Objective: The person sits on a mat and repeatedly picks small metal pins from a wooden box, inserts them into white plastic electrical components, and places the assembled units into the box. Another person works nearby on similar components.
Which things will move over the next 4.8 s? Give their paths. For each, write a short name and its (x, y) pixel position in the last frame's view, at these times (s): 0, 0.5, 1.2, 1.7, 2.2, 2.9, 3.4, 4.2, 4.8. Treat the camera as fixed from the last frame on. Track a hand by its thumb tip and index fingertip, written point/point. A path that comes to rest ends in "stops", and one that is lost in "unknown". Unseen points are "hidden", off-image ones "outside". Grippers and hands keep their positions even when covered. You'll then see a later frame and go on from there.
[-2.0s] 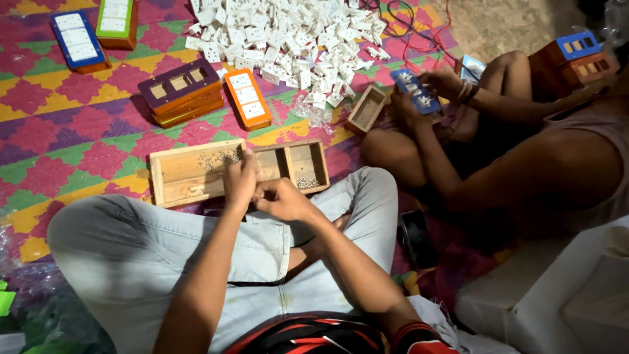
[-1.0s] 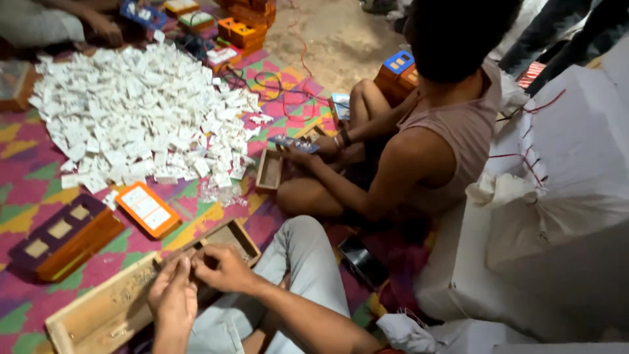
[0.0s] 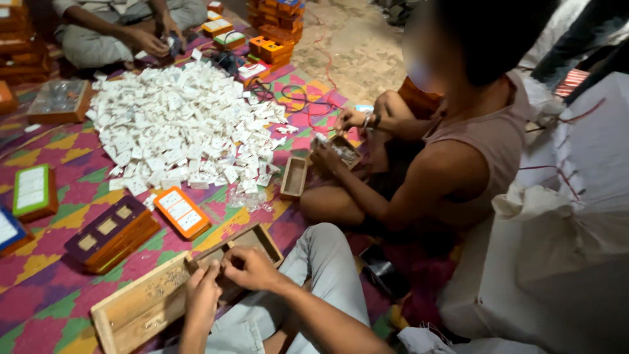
left hand: (216, 262)/(220, 270) (213, 266)/(217, 279) (217, 261)/(221, 271) (228, 282)/(223, 281) (198, 295)/(190, 297) (191, 285)/(192, 285) (224, 272)/(224, 267) (227, 269)/(225, 268) (224, 265)/(227, 263)
right hand: (227, 268)/(228, 262) (218, 276)/(221, 274) (224, 261)/(228, 276) (250, 261)/(259, 258) (250, 264)/(260, 258) (244, 264)/(253, 260) (233, 266)/(232, 276) (232, 263)/(236, 271) (233, 265)/(229, 269)

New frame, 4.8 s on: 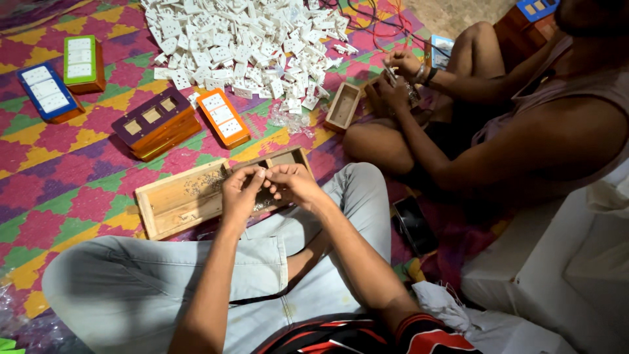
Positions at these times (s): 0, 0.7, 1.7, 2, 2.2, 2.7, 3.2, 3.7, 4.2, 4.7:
right hand: (270, 174)/(266, 178) (273, 170)/(268, 173) (281, 167)/(276, 170) (279, 167)/(275, 170) (277, 167)/(272, 171) (276, 168)/(271, 171) (272, 173)/(268, 176) (267, 175)/(268, 179) stops

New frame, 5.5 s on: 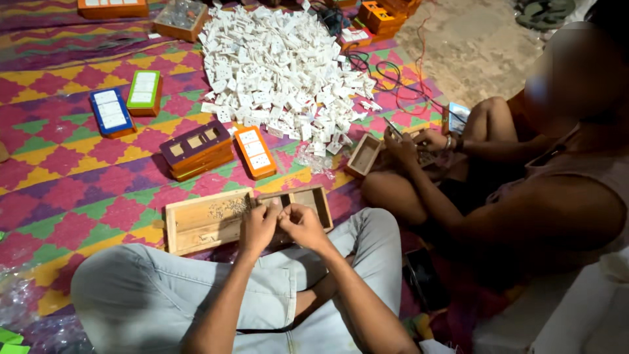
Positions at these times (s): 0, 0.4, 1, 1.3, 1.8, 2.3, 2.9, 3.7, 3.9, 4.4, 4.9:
left hand: (277, 201)/(271, 216) (277, 201)/(274, 213) (276, 204)/(278, 209) (284, 211)/(283, 212) (283, 204)/(279, 211) (285, 207)/(281, 211) (282, 207)/(285, 220) (287, 210)/(290, 221) (291, 211)/(288, 219) (285, 215)/(280, 221) (248, 235)/(236, 227)
right hand: (283, 218)/(284, 220) (282, 221)/(284, 222) (291, 212)/(289, 216) (291, 209)/(287, 214) (288, 205)/(289, 216) (290, 204)/(290, 217) (288, 210)/(291, 214) (293, 214)/(291, 212) (299, 204)/(296, 222) (301, 218)/(308, 217) (309, 208)/(313, 213)

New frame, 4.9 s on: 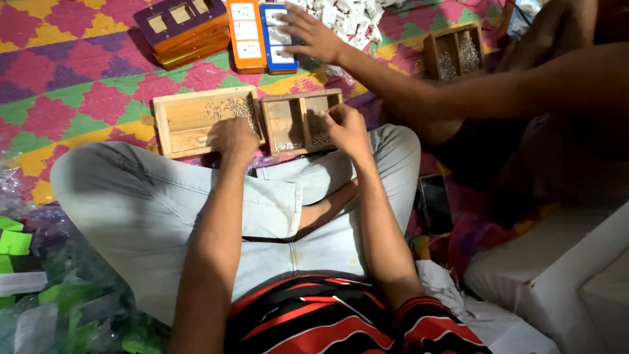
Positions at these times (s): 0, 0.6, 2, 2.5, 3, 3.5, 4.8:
orange-faced socket box: (246, 34) (246, 34) (246, 34) (246, 34) (246, 34) (248, 2) (79, 47)
blue-faced socket box: (279, 37) (279, 37) (232, 3) outside outside hidden hidden
left hand: (249, 135)/(235, 125) (251, 133)/(250, 129) (193, 69)/(178, 63) (226, 74)/(218, 63) (234, 47)/(224, 37) (242, 1)/(232, 4) (246, 88)/(231, 69)
right hand: (322, 113)/(326, 119) (314, 119)/(322, 120) (266, 55)/(279, 32) (302, 63)/(308, 44) outside outside (110, 16)/(121, 17)

